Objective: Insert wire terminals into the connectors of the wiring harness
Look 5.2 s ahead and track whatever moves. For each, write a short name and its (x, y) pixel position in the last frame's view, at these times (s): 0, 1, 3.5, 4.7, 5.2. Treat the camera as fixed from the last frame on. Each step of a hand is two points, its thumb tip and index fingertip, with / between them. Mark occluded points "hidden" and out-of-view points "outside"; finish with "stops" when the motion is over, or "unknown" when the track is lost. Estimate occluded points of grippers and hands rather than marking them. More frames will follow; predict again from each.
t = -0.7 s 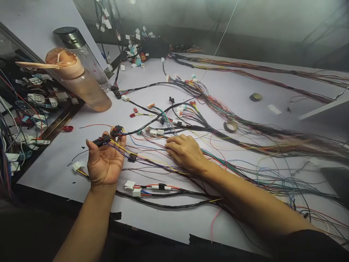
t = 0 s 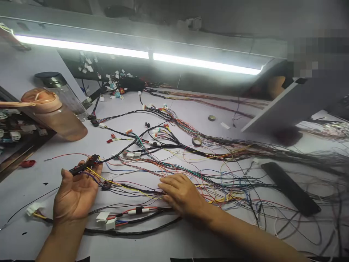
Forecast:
multicolored wiring harness bundle: (164, 192) (165, 195) (173, 201) (181, 195) (179, 199)
left hand: (60, 169)/(71, 169) (64, 171)/(74, 170) (59, 168)/(75, 167) (67, 163)/(75, 163) unknown
right hand: (163, 198)/(158, 187) (167, 190)/(161, 180) outside/(163, 255) (189, 220)/(183, 210) (185, 212)/(182, 204)

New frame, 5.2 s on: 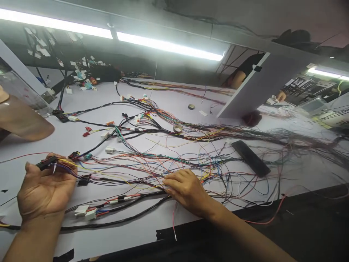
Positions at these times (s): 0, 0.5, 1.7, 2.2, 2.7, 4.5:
black multi-pin connector: (47, 162) (48, 162) (48, 164) (49, 164) (47, 165) (9, 174)
multicolored wiring harness bundle: (162, 182) (156, 177) (155, 175) (152, 176) (141, 176) (127, 181)
right hand: (167, 190)/(164, 185) (159, 183)/(155, 175) (153, 146)/(149, 145) (133, 155)/(137, 156) (124, 156)/(128, 158) (96, 167)/(88, 167)

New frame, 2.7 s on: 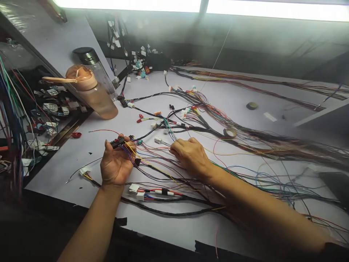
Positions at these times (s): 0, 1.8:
black multi-pin connector: (117, 143) (98, 145)
multicolored wiring harness bundle: (183, 173) (187, 186)
left hand: (106, 140)/(119, 137) (81, 145)/(100, 138)
right hand: (172, 149)/(174, 151) (158, 161)/(151, 157)

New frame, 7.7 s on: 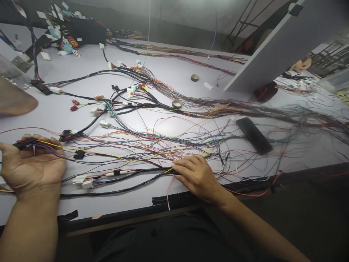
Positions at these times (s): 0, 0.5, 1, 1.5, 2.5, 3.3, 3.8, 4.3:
multicolored wiring harness bundle: (166, 160) (154, 158) (154, 156) (144, 156) (138, 157) (142, 160) (151, 159) (155, 155)
right hand: (177, 176)/(173, 168) (159, 173)/(154, 161) (158, 177)/(154, 167) (148, 171)/(141, 161) (147, 164)/(139, 155) (142, 173)/(140, 167) (151, 173)/(152, 156) (157, 156)/(154, 145)

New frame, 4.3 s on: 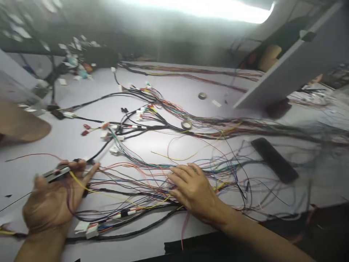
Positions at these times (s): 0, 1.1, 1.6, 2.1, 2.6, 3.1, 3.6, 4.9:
black multi-pin connector: hidden hidden outside hidden hidden hidden hidden (44, 224)
multicolored wiring harness bundle: (168, 189) (163, 197) (176, 205) (191, 227) (183, 188) (178, 187) (180, 185) (168, 193)
right hand: (170, 190)/(166, 176) (163, 225)/(160, 206) (189, 228)/(181, 212) (216, 233)/(206, 223) (218, 175)/(212, 171) (205, 196)/(201, 170) (220, 190)/(216, 174) (194, 246)/(189, 245)

